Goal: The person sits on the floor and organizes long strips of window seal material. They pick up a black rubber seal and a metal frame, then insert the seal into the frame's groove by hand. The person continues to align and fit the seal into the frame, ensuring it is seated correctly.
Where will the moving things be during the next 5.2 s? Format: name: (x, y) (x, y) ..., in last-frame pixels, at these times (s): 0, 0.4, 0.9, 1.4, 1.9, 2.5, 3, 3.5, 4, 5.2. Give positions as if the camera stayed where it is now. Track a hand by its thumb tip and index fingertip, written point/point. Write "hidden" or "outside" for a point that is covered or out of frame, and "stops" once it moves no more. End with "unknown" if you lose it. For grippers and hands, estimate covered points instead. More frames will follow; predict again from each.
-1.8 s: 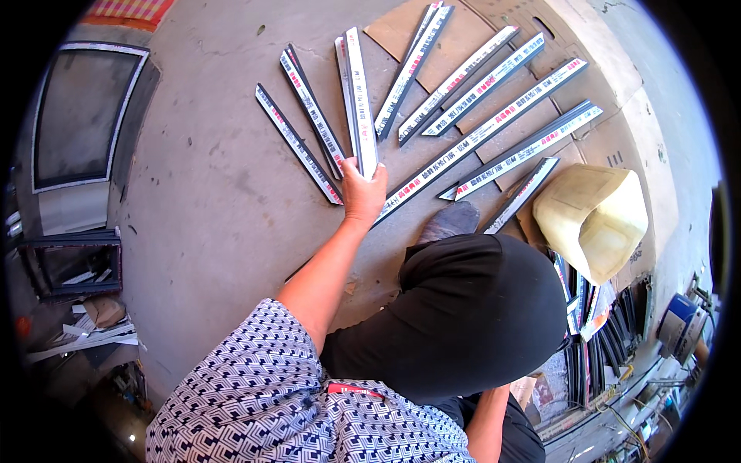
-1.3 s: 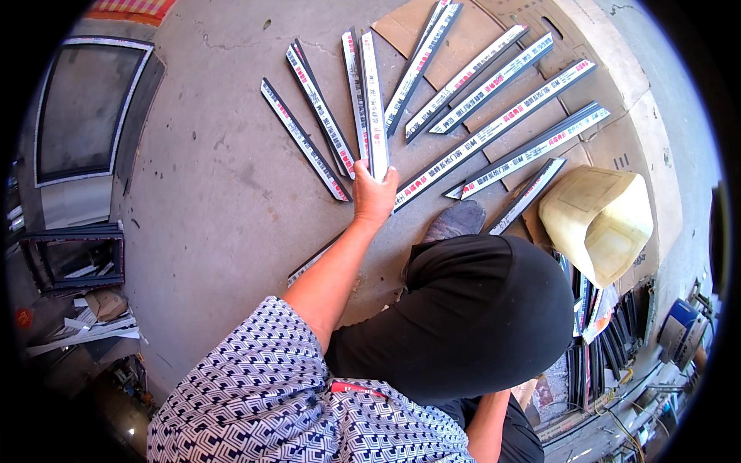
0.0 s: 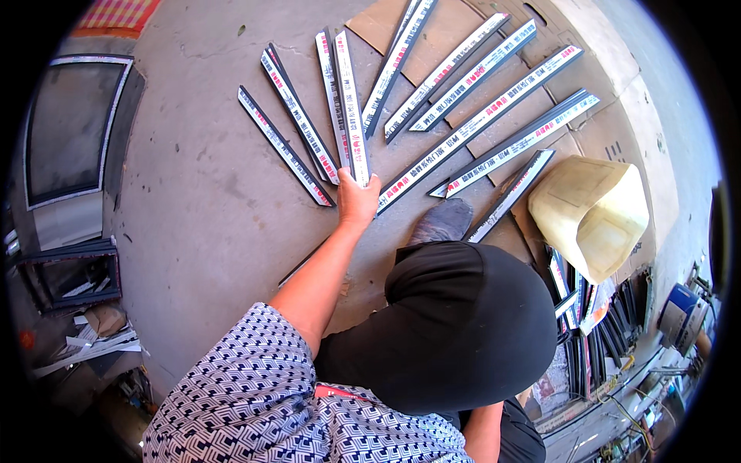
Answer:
mitered frame strip with white printed film: (352, 109) (354, 109) (358, 106) (406, 77) (432, 77) (439, 81) (457, 59) (460, 57) (453, 60) (429, 76)
frame strip with handwritten 536: (565, 306) (558, 312) (546, 320) (536, 328) (533, 331) (530, 333) (529, 333) (525, 340) (533, 349) (593, 265)
left hand: (372, 175)/(353, 171) (370, 174)/(354, 173) (369, 178)/(351, 173) (388, 172)/(369, 160) (402, 169)/(383, 155) (406, 158)/(388, 142) (414, 118)/(399, 95) (409, 118)/(397, 100) (400, 112)/(384, 90) (509, 249)/(506, 236)
right hand: (509, 334)/(494, 329) (512, 335)/(506, 339) (513, 335)/(510, 336) (513, 333)/(509, 337) (512, 333)/(508, 336) (513, 334)/(509, 335) (513, 335)/(511, 335) (509, 340)/(507, 343) (525, 340)/(524, 345) (568, 266)/(574, 267)

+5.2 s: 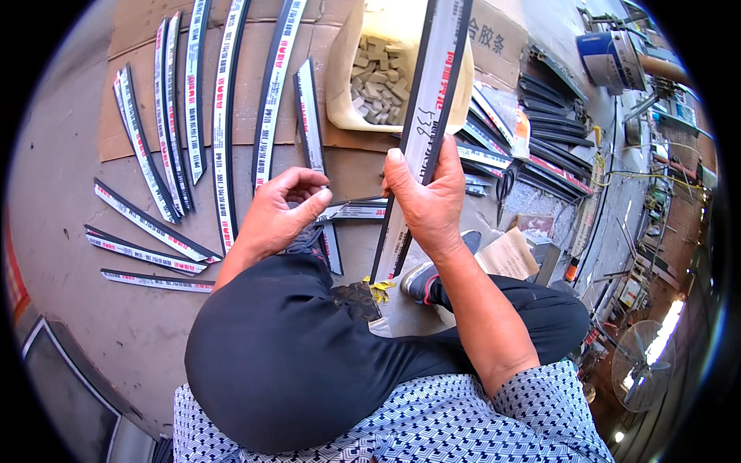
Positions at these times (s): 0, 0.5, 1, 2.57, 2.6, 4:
frame strip with handwritten 536: (425, 122) (371, 129) (328, 93) (244, 91) (243, 92) (263, 112)
left hand: (328, 197)/(324, 183) (345, 214)/(339, 197) (360, 236)/(355, 220) (347, 209)/(346, 173) (345, 209)/(345, 174) (328, 189)/(327, 180)
right hand: (390, 155)/(405, 145) (353, 176)/(364, 155) (336, 178)/(342, 151) (322, 182)/(319, 160) (323, 182)/(320, 161) (352, 190)/(347, 201)

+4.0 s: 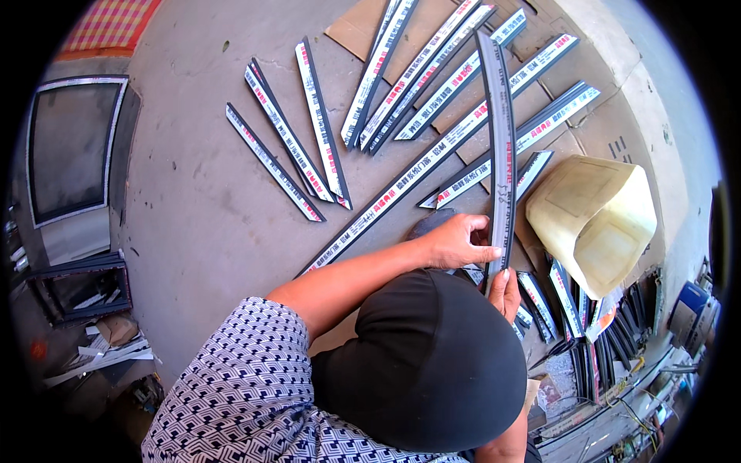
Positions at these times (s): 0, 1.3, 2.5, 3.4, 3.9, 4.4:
frame strip with handwritten 536: (504, 156) (495, 187) (485, 198) (491, 217) (495, 217) (497, 216)
short mitered frame strip: hidden (518, 308) (518, 308) (501, 303) (502, 307) (511, 303)
left hand: (500, 256)/(497, 245) (477, 256)/(477, 251) (462, 248)/(460, 243) (453, 254)/(449, 250) (459, 250)/(454, 247) (458, 246)/(454, 244)
right hand: (507, 270)/(492, 270) (461, 289)/(472, 281) (446, 288)/(457, 280) (475, 287)/(483, 268) (479, 297)/(493, 287) (491, 294)/(505, 285)

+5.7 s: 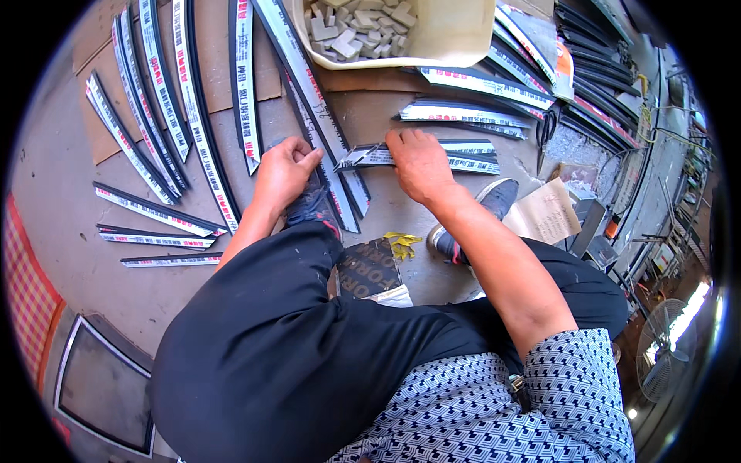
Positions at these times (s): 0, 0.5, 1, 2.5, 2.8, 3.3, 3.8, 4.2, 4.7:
short mitered frame strip: (419, 159) (423, 161) (420, 155) (435, 166) (434, 167) (445, 167) stops
left hand: (323, 154)/(311, 159) (322, 150)/(315, 150) (195, 237)/(197, 237) (217, 253)/(216, 266) (191, 241)/(190, 256) (193, 230)/(195, 243) (194, 230)/(195, 244) (193, 228)/(196, 239) (190, 211)/(185, 226)
right hand: (402, 155)/(397, 146) (419, 164)/(410, 149) (428, 164)/(415, 138) (442, 172)/(435, 148) (436, 172)/(431, 146) (473, 187)/(485, 166) (492, 207)/(516, 199) stops

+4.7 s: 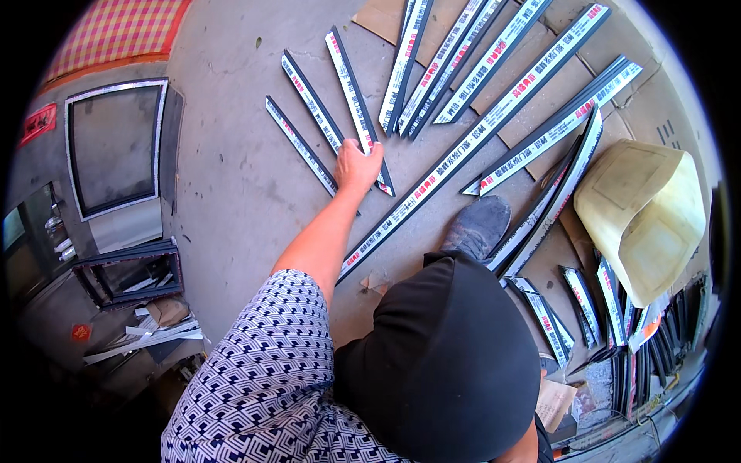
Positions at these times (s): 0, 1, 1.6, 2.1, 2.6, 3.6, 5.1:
mitered frame strip with white printed film: (435, 63) (435, 63) (435, 63) (435, 63) (435, 63) (435, 63) (460, 41)
medium frame strip with printed film: (403, 60) (403, 60) (416, 27) (400, 25) (406, 33) (414, 33) (403, 47)
left hand: (376, 145)/(353, 146) (379, 117)/(358, 113) (391, 88)/(374, 87) (381, 83)/(364, 85) (390, 91)/(372, 90) (412, 89)/(400, 80) (438, 97)/(417, 87)

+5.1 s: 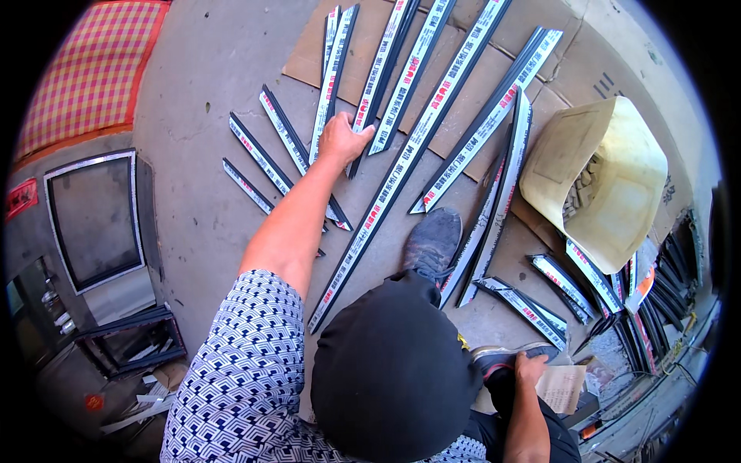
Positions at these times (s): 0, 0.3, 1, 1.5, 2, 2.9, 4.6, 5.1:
left hand: (371, 128)/(351, 124) (370, 129)/(351, 125) (397, 122)/(376, 111) (402, 123)/(380, 114) (402, 123)/(379, 113) (403, 121)/(379, 110) (404, 128)/(387, 116) (404, 132)/(388, 117)

